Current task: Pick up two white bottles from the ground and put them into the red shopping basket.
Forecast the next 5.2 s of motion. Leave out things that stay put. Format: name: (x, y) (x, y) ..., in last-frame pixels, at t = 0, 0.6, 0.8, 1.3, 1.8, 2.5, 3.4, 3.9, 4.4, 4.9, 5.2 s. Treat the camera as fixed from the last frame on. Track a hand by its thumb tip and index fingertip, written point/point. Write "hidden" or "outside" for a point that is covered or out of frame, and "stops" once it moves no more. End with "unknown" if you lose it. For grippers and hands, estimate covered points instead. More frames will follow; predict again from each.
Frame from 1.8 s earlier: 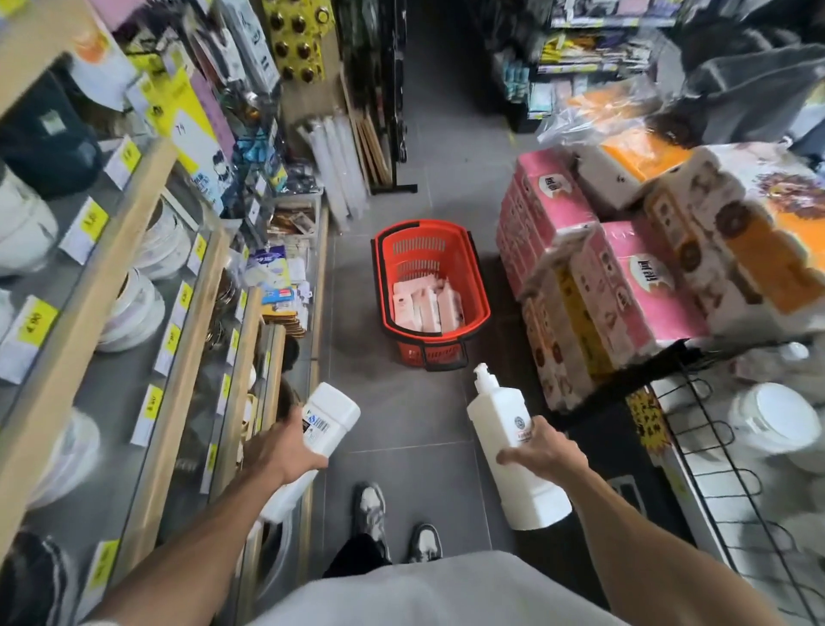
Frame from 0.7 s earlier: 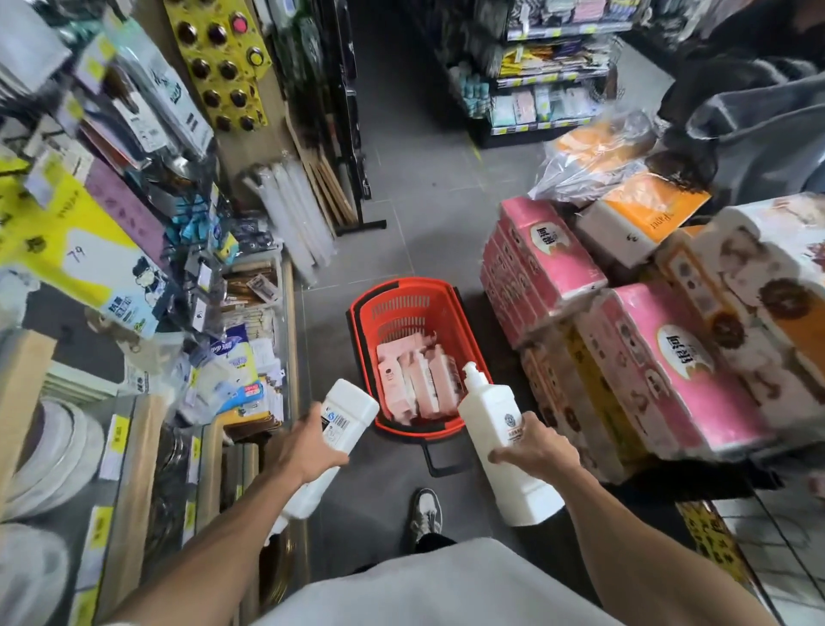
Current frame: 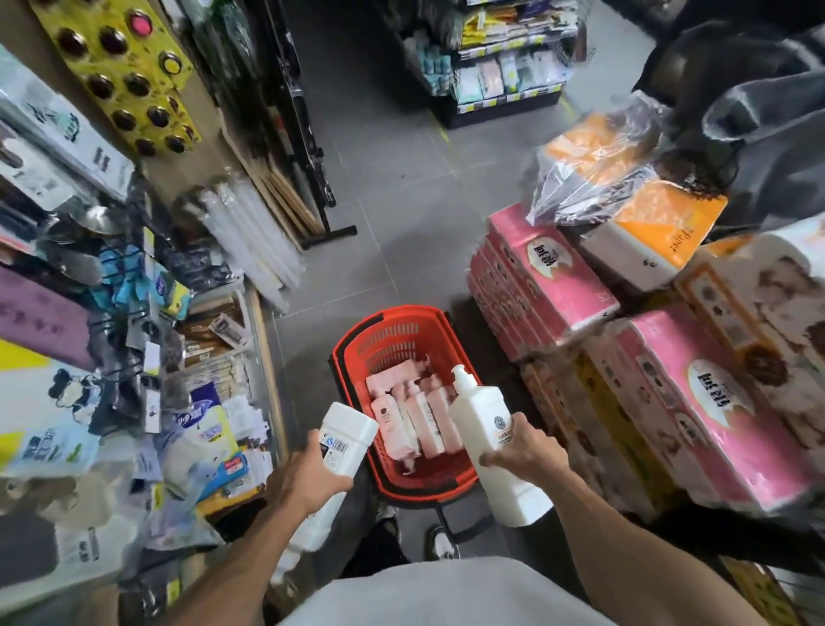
white pump bottle: (327, 483) (349, 424) (363, 415) (386, 388) (400, 370) (395, 370) (403, 380) (403, 380) (403, 380) hidden hidden
white pump bottle: (498, 450) (452, 431) (445, 437) (436, 417) (432, 425) (419, 428) (423, 434) (423, 434) (423, 434) hidden hidden
left hand: (352, 480)/(322, 446) (365, 409)/(349, 379) (381, 397)/(365, 368) (408, 369)/(393, 343) (414, 369)/(408, 344) (405, 371)/(410, 347) (408, 358)/(412, 336) (420, 358)/(428, 326) (489, 377)/(516, 351) (638, 613)/(701, 609) outside
right hand: (478, 459)/(508, 430) (435, 430)/(467, 428) (428, 434)/(460, 432) (424, 415)/(449, 414) (424, 424)/(446, 421) (415, 434)/(430, 425) (439, 392)/(451, 370) (486, 375)/(502, 358) (567, 435)/(596, 428) outside outside

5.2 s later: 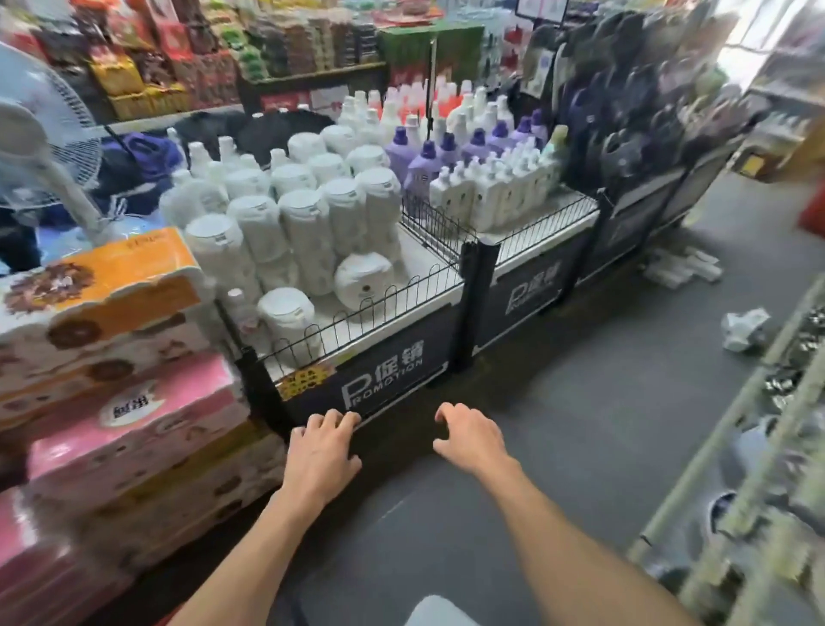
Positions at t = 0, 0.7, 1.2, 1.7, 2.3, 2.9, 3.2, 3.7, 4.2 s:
left hand: (361, 451)/(360, 408) (518, 404)/(530, 378) (576, 333)/(590, 312) (614, 291)/(628, 273) (663, 274)/(678, 259) (697, 244)/(714, 233) (718, 232)/(732, 221) (753, 220)/(763, 208) (762, 206)/(772, 196)
right hand: (437, 439)/(438, 418) (578, 436)/(586, 425) (631, 350)/(642, 343) (675, 316)/(687, 309) (722, 305)/(733, 299) (752, 268)/(761, 263) (772, 258)/(781, 251) (793, 243)/(797, 239) (805, 227)/(809, 221)

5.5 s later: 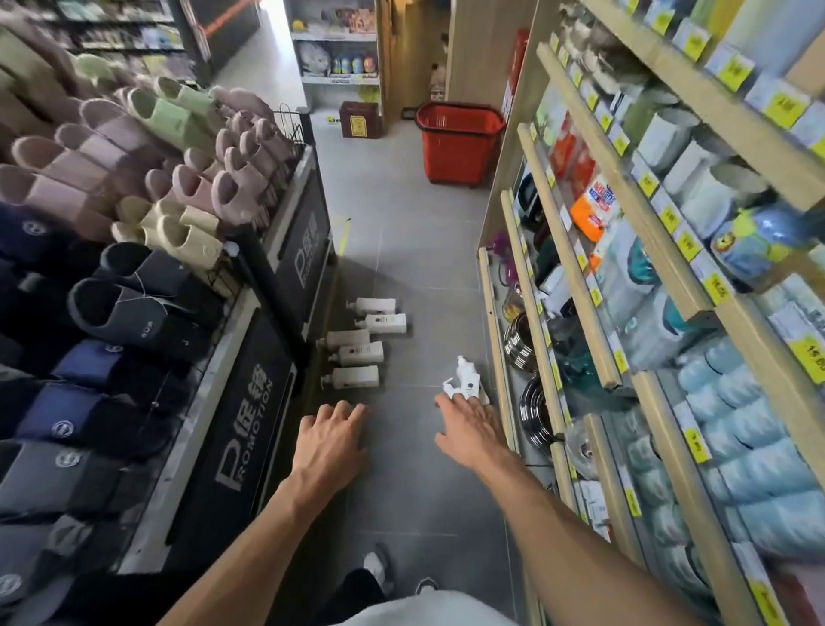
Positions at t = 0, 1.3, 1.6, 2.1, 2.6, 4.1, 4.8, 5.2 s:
white pump bottle: (353, 377) (353, 377) (353, 377) (353, 377) (353, 377) (356, 375) (350, 325) (323, 312)
white pump bottle: (468, 386) (468, 386) (468, 386) (468, 386) (468, 386) (467, 396) (449, 342) (442, 325)
left hand: (369, 445)/(369, 401) (375, 274)/(375, 252) (368, 273)/(369, 255) (362, 306)/(363, 290) (358, 354)/(362, 342) (362, 378)/(358, 365) (360, 329)/(350, 314) (333, 319)/(323, 299)
right hand: (438, 431)/(439, 405) (449, 287)/(452, 272) (448, 283)/(450, 275) (458, 324)/(464, 314) (460, 361)/(467, 354) (454, 394)/(471, 387) (431, 337)/(454, 328) (425, 320)/(447, 308)

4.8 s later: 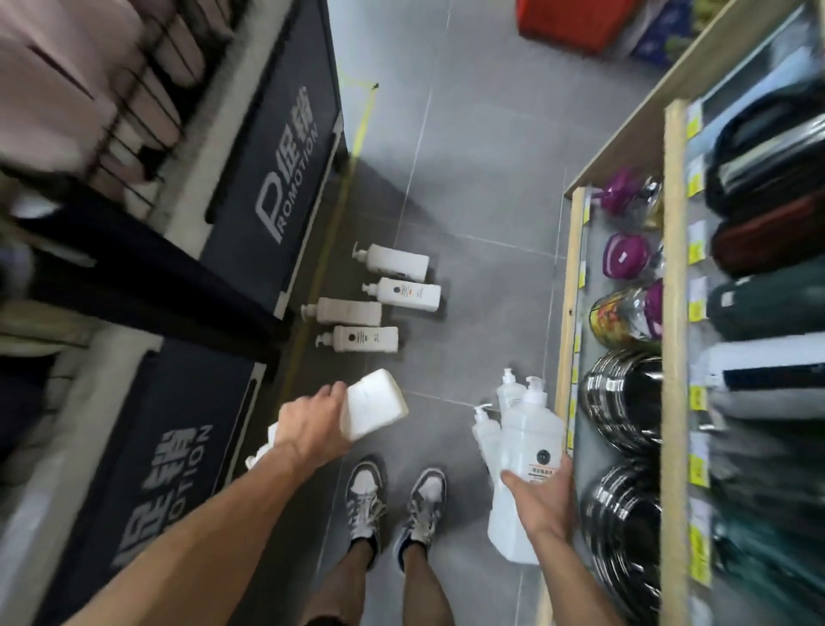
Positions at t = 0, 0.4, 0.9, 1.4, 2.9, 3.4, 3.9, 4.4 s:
white pump bottle: (338, 417) (247, 519) (187, 598) outside outside outside hidden hidden
white pump bottle: (528, 475) (556, 582) (520, 607) (421, 501) outside outside outside hidden
left hand: (356, 443)/(341, 396) (271, 569)/(252, 488) outside/(162, 576) outside outside outside unknown
right hand: (498, 477)/(545, 458) (522, 603)/(587, 565) outside/(544, 562) (421, 589)/(441, 484) outside outside outside unknown

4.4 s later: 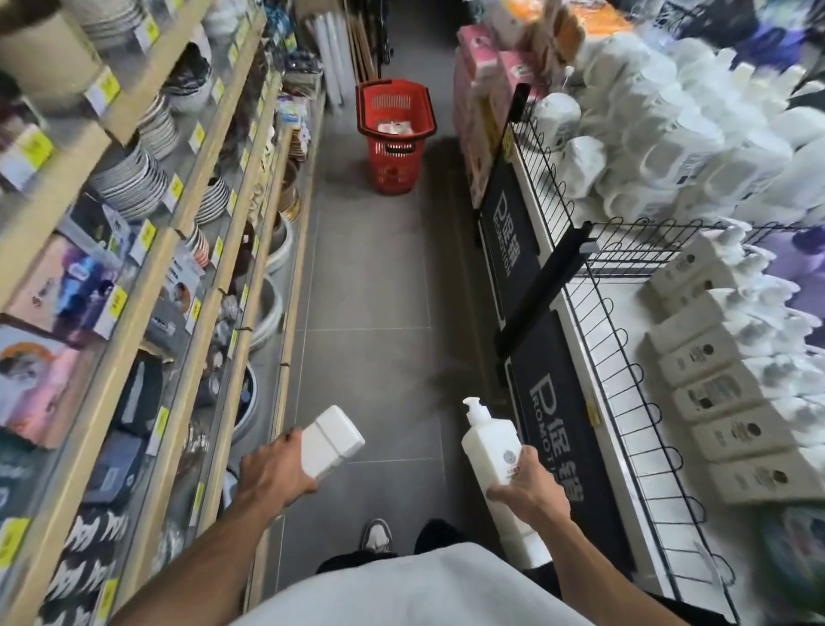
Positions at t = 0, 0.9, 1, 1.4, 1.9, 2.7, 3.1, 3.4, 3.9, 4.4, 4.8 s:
white pump bottle: (309, 454) (331, 335) (330, 324) (318, 269) (312, 215) (330, 150) (322, 130) (312, 117) (311, 94) (324, 78) (328, 77)
white pump bottle: (504, 483) (484, 346) (479, 334) (453, 278) (433, 235) (434, 162) (428, 140) (414, 125) (402, 107) (406, 87) (406, 85)
left hand: (320, 485)/(297, 434) (342, 353)/(319, 318) (339, 341)/(316, 308) (326, 284)/(310, 257) (317, 228)/(306, 203) (335, 160)/(321, 142) (326, 139)/(315, 122) (315, 126)/(307, 110) (314, 102)/(304, 86) (327, 84)/(317, 70) (333, 82)/(321, 71)
right hand: (484, 497)/(516, 464) (473, 351)/(493, 331) (468, 339)/(488, 321) (442, 285)/(463, 271) (420, 237)/(442, 227) (424, 164)/(440, 155) (417, 142)/(435, 132) (403, 128)/(421, 119) (392, 109)/(409, 100) (397, 89)/(413, 81) (397, 84)/(413, 81)

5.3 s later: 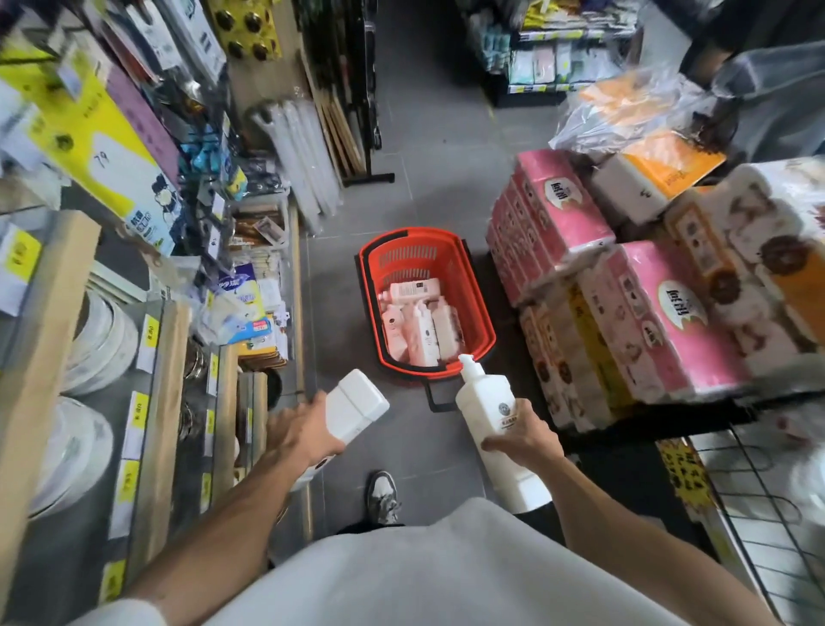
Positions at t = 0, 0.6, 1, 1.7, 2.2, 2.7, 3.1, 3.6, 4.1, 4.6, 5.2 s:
white pump bottle: (335, 421) (352, 343) (383, 303) (402, 277) (407, 272) (413, 272) (424, 264) (424, 272) (425, 277) (425, 269) (425, 269)
white pump bottle: (500, 436) (494, 383) (501, 349) (476, 321) (453, 301) (445, 323) (443, 327) stops
left hand: (342, 445)/(321, 404) (357, 375)/(339, 339) (383, 337)/(364, 307) (410, 302)/(385, 288) (415, 288)/(391, 284) (419, 285)/(403, 274) (423, 281)/(416, 263) (423, 291)/(421, 271) (415, 282)/(419, 275) (404, 287)/(407, 278) (413, 308)/(413, 290)
right hand: (481, 445)/(512, 415) (478, 388)/(507, 365) (486, 348)/(513, 329) (464, 318)/(487, 307) (442, 297)/(462, 291) (436, 320)/(456, 313) (436, 325)/(452, 318) (430, 327)/(448, 322) (437, 335)/(450, 324) (440, 331)/(447, 317) (449, 317)/(460, 302)

